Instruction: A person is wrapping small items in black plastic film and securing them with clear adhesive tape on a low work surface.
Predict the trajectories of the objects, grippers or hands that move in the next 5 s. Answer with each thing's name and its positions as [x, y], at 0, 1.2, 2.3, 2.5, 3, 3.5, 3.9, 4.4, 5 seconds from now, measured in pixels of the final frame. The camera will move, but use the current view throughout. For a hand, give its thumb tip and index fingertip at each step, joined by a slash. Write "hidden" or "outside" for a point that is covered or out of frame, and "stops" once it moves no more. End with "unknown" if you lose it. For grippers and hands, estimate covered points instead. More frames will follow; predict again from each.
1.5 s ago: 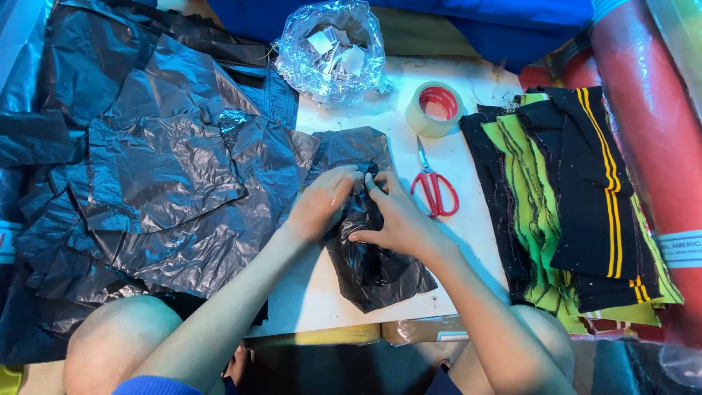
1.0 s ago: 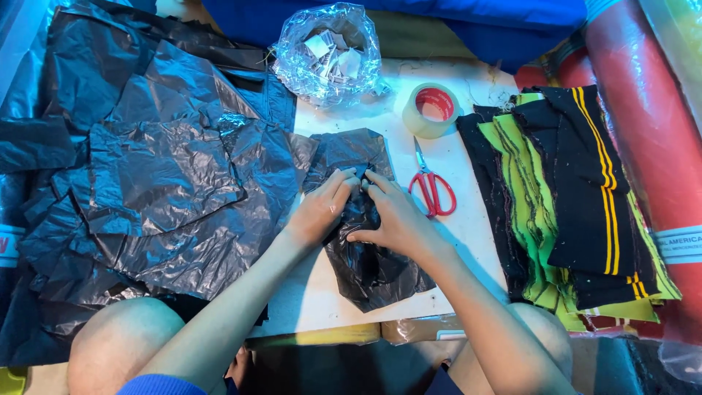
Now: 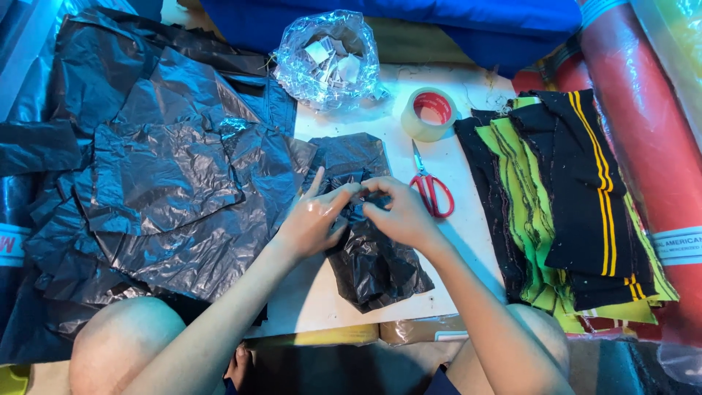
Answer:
black plastic-wrapped packet: [358, 234] [363, 236] [365, 238] [365, 235] [354, 206] [355, 204] [351, 201] stops
left hand: [340, 223]/[356, 188] [353, 227]/[350, 215] [353, 211]/[358, 198] [351, 209]/[343, 179] [368, 214]/[338, 177] [337, 184]/[350, 191] [350, 180]/[335, 135] [330, 177]/[343, 140] [347, 183]/[340, 145]
right hand: [364, 205]/[361, 193] [366, 214]/[368, 199] [367, 210]/[372, 202] [366, 224]/[380, 202] [370, 209]/[376, 183] [370, 204]/[378, 179] [368, 203]/[359, 178] [368, 204]/[350, 181] [362, 208]/[348, 177]

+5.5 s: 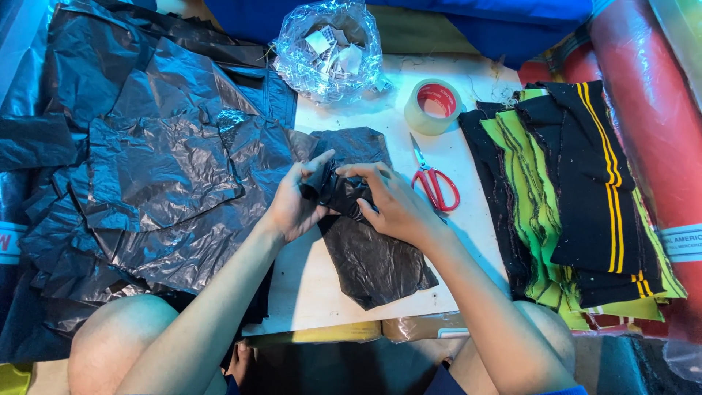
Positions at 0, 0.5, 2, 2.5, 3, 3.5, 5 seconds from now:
black plastic-wrapped packet: [338, 192] [338, 191] [362, 188] [370, 190] [365, 184] [366, 184] [371, 185]
left hand: [312, 168]/[324, 146] [321, 160]/[332, 155] [327, 165]/[327, 155] [349, 202]/[346, 184] [364, 203]/[362, 200] [366, 207]/[364, 188] [369, 209]/[366, 199]
right hand: [359, 199]/[345, 172] [362, 197]/[347, 169] [346, 197]/[363, 171] [373, 191]/[381, 162] [373, 190]/[374, 165] [372, 189]/[373, 166] [380, 185]/[377, 187]

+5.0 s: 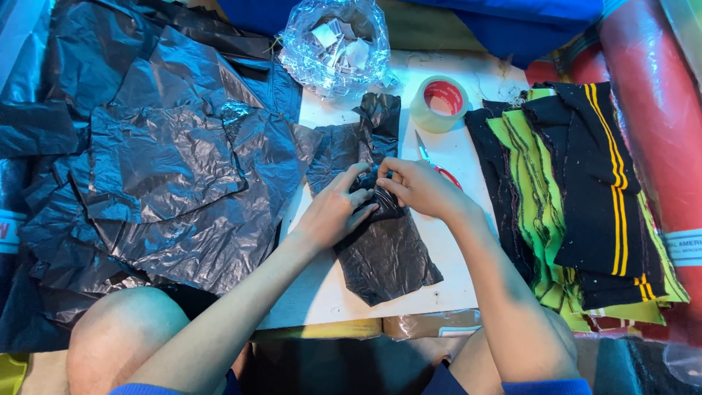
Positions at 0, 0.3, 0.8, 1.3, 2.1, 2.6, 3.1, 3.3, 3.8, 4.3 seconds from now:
left hand: [373, 205]/[370, 195] [371, 206]/[371, 196] [370, 204]/[371, 195] [370, 205]/[372, 192] [372, 205]/[372, 195] [372, 205]/[373, 194] [372, 206]/[373, 194] [371, 207]/[372, 192] [379, 211]/[376, 181] [371, 200]/[359, 161]
right hand: [386, 181]/[382, 183] [383, 179]/[380, 177] [381, 173]/[382, 175] [382, 173]/[380, 177] [380, 169]/[385, 171] [384, 172]/[391, 174] [389, 174]/[400, 175] [387, 177]/[403, 182] [386, 189]/[404, 187] [386, 180]/[399, 179]

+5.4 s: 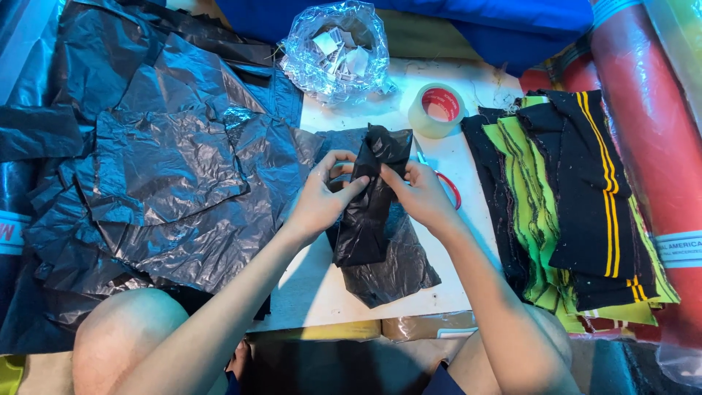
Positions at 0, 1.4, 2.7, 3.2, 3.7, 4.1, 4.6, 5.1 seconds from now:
black plastic-wrapped packet: [370, 200] [365, 221] [363, 219] [361, 222] [355, 212] [364, 213] [365, 213] [363, 222]
left hand: [363, 180]/[360, 162] [377, 203]/[373, 164] [366, 200]/[376, 164] [372, 189]/[377, 175] [360, 177]/[356, 167] [350, 176]/[353, 167] [357, 184]/[359, 172] [354, 180]/[348, 174]
right hand: [384, 170]/[385, 172] [394, 147]/[399, 142] [399, 147]/[395, 166] [394, 153]/[390, 165] [370, 177]/[374, 172] [371, 171]/[374, 163] [363, 183]/[375, 168] [368, 176]/[369, 175]

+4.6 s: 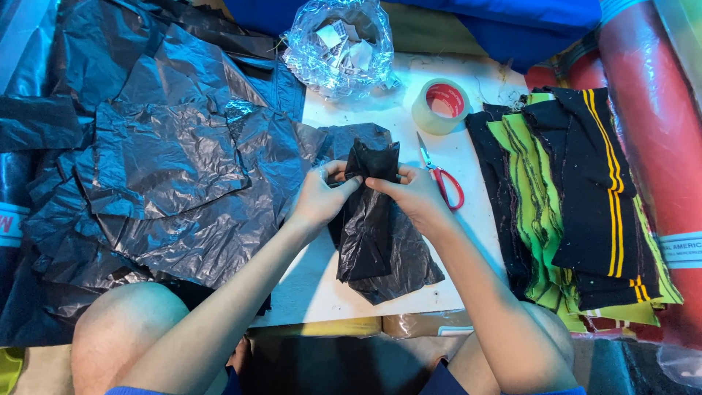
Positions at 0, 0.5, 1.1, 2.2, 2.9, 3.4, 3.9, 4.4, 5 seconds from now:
black plastic-wrapped packet: [367, 212] [366, 221] [365, 226] [362, 228] [359, 230] stops
left hand: [360, 182]/[362, 171] [358, 178]/[352, 172] [350, 177]/[344, 170] [360, 197]/[350, 158] [348, 197]/[348, 147] [348, 198]/[357, 172] [351, 198]/[351, 175] [350, 199]/[348, 173] [345, 200]/[350, 172]
right hand: [367, 182]/[378, 166] [371, 174]/[372, 174] [380, 171]/[384, 173] [373, 192]/[366, 182] [361, 191]/[356, 186] [364, 201]/[351, 190] [362, 198]/[351, 191] [355, 204]/[353, 189] [353, 207]/[350, 191]

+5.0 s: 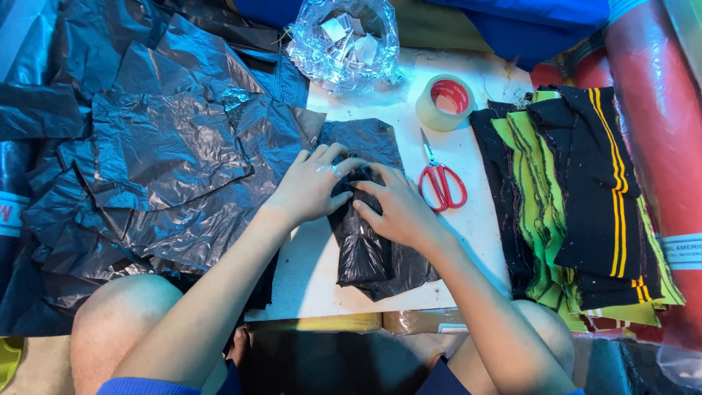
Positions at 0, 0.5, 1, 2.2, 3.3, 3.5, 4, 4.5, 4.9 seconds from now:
black plastic-wrapped packet: [361, 228] [362, 228] [367, 228] [367, 227] [378, 221] [377, 222] [373, 216] stops
left hand: [349, 193]/[354, 165] [349, 193]/[349, 180] [351, 185]/[351, 183] [359, 175]/[366, 166] [371, 197]/[373, 189] [372, 197]/[376, 190] [373, 197]/[372, 190] [366, 203]/[371, 178] [359, 202]/[364, 165]
right hand: [357, 200]/[354, 184] [358, 196]/[357, 182] [372, 189]/[375, 190] [372, 198]/[379, 180] [384, 191]/[389, 175] [383, 199]/[398, 178] [379, 193]/[393, 172] [381, 180]/[378, 163] [380, 188]/[377, 180]

